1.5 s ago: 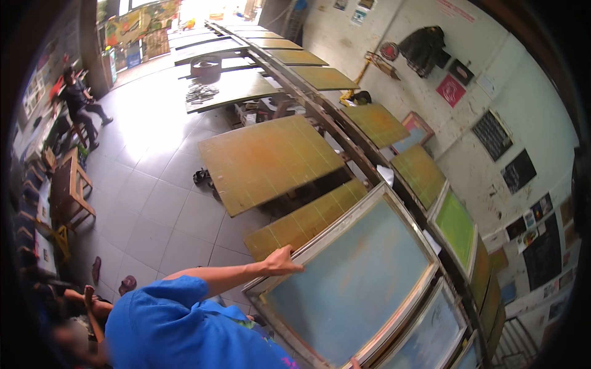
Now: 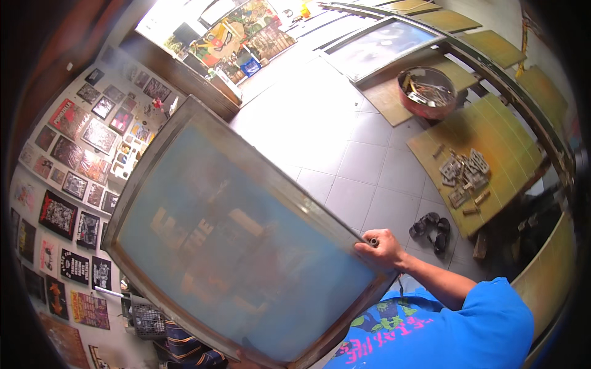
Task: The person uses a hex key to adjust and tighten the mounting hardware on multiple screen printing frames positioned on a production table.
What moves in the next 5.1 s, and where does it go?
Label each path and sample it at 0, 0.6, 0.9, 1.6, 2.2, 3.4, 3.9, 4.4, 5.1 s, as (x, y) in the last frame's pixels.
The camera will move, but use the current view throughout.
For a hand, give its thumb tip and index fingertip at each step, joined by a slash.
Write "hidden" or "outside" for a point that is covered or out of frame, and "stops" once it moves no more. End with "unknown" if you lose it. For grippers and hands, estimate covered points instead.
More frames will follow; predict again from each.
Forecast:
wooden screen printing frame with blue mesh and block letters: (245, 244) (237, 109) (274, 60) (352, 29) (363, 28) (370, 27) hidden hidden hidden
black Y-shaped socket wrench: (380, 249) (335, 132) (353, 112) (369, 88) (379, 73) (324, 198) (310, 293) outside outside
left hand: (234, 347)/(229, 348) (224, 214)/(220, 220) (242, 128)/(242, 131) (326, 48)/(322, 54) (350, 44)/(345, 46) (383, 158)/(392, 160) (384, 320)/(392, 326) outside outside
right hand: (357, 246)/(366, 247) (317, 128)/(328, 137) (340, 103)/(349, 118) (372, 79)/(375, 94) (375, 61)/(382, 79) (330, 214)/(336, 214) (317, 295)/(315, 289) (253, 366)/(253, 364) outside

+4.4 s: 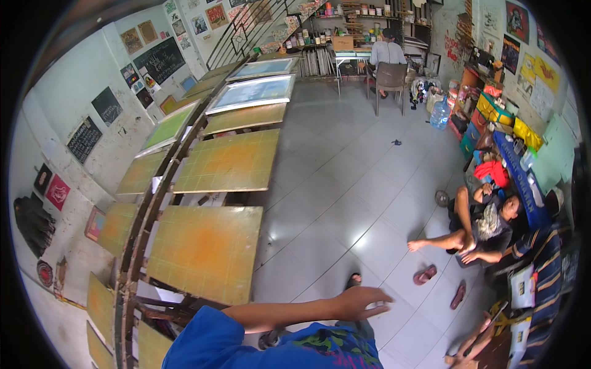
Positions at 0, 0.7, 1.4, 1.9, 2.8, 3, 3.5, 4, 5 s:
aluminium screen printing frame with spiky logo: (252, 93) (252, 93) (252, 93) (257, 99) (254, 97) (254, 92) (243, 50) (282, 21) (279, 43)
black Y-shaped socket wrench: (389, 289) (344, 156) (333, 97) (340, 74) (280, 81) (282, 80) (285, 64) (289, 44) (304, 62)
slotted metal bracket: hidden hidden hidden hidden (218, 90) (220, 86) (204, 38) (234, 39) (311, 52)
left hand: (373, 315)/(379, 302) (301, 173)/(299, 175) (296, 112)/(297, 118) (266, 116)/(258, 128) (259, 115)/(253, 124) (256, 109)/(255, 117) (248, 42)/(250, 50) outside (252, 17)/(243, 10)
right hand: (485, 319)/(485, 313) (334, 152)/(333, 161) (330, 94)/(329, 100) (336, 71)/(337, 76) (277, 81)/(282, 83) (279, 78)/(282, 81) (280, 73)/(275, 76) (286, 42)/(283, 44) (302, 61)/(302, 66)

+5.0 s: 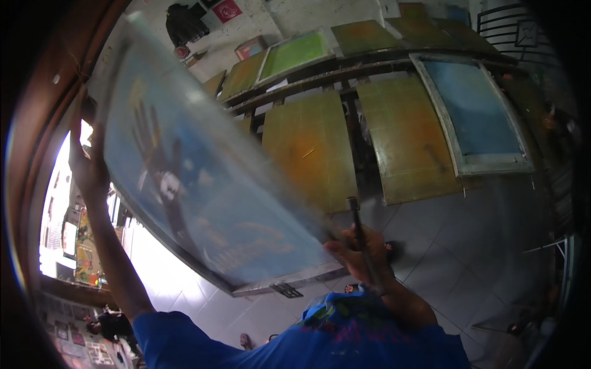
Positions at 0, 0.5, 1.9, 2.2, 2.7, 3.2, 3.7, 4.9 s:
aluminium screen printing frame with spiky logo: (203, 184) (305, 139) (299, 151) stops
black Y-shaped socket wrench: (363, 247) (401, 183) (329, 212) (335, 215) (337, 225) (330, 214) stops
slotted metal bracket: (287, 290) (321, 231) (304, 200) stops
left hand: (99, 128)/(85, 114) (244, 186)/(246, 205) (300, 202)/(299, 187) (300, 201)/(301, 188) (304, 206)/(308, 196) (300, 211)/(308, 197) (303, 212)/(310, 199) (311, 213)/(309, 203)
right hand: (327, 248)/(341, 245) (392, 173)/(393, 192) (322, 207)/(331, 216) (324, 212)/(329, 223) (337, 215)/(339, 209) (318, 209)/(320, 221) (316, 217)/(324, 222) (320, 210)/(321, 205)

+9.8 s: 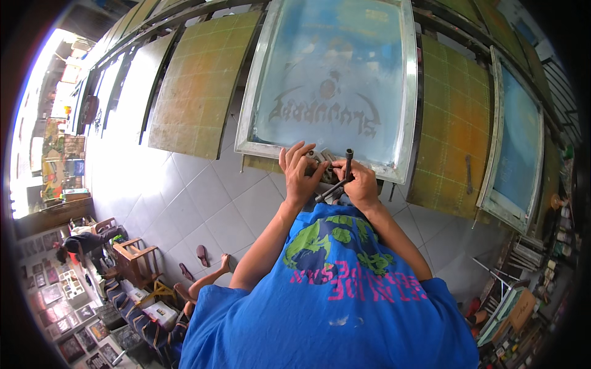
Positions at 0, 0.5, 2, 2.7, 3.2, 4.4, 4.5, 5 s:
black Y-shaped socket wrench: (345, 180) (343, 179) (383, 201) (341, 193) (277, 182) (360, 192) (354, 188) (342, 177)
slotted metal bracket: (323, 164) (323, 165) (332, 167) (338, 165) (243, 157) (181, 126) stops
left hand: (325, 163)/(313, 165) (311, 158)/(312, 149) (183, 127)/(186, 119) (183, 112)/(183, 104) (238, 157)/(245, 158) (272, 149)/(271, 141) (281, 147)/(281, 139) (279, 141)/(280, 135)
right hand: (340, 171)/(342, 171) (333, 172)/(339, 168) (366, 189)/(367, 200) (344, 176)/(344, 189) (260, 167)/(266, 171) (354, 177)/(360, 178) (346, 175)/(357, 176) (337, 171)/(346, 174)

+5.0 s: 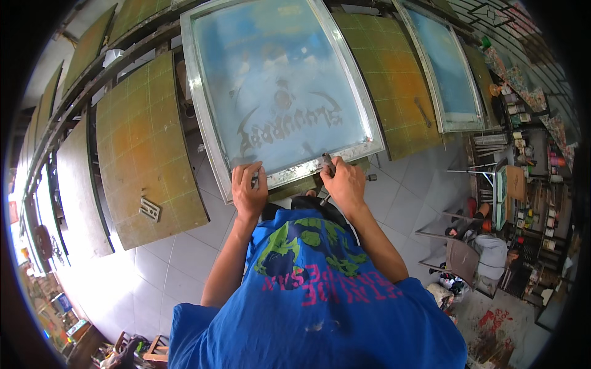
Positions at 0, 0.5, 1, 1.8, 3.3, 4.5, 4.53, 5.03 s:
black Y-shaped socket wrench: (332, 172) (390, 158) (348, 186) (371, 162) (283, 179) (343, 192) (349, 193) (377, 200)
left hand: (261, 170)/(259, 165) (257, 170)/(257, 166) (294, 170)/(311, 176) (264, 160)/(258, 172) (142, 203)/(141, 195) (350, 193)/(356, 191) (355, 190)/(360, 188) (372, 184)/(375, 198)
right hand: (326, 169)/(334, 167) (384, 147)/(388, 147) (330, 180)/(331, 177) (364, 155)/(370, 152) (262, 182)/(267, 176) (400, 148)/(396, 142) (409, 137)/(408, 130) (419, 117)/(421, 115)

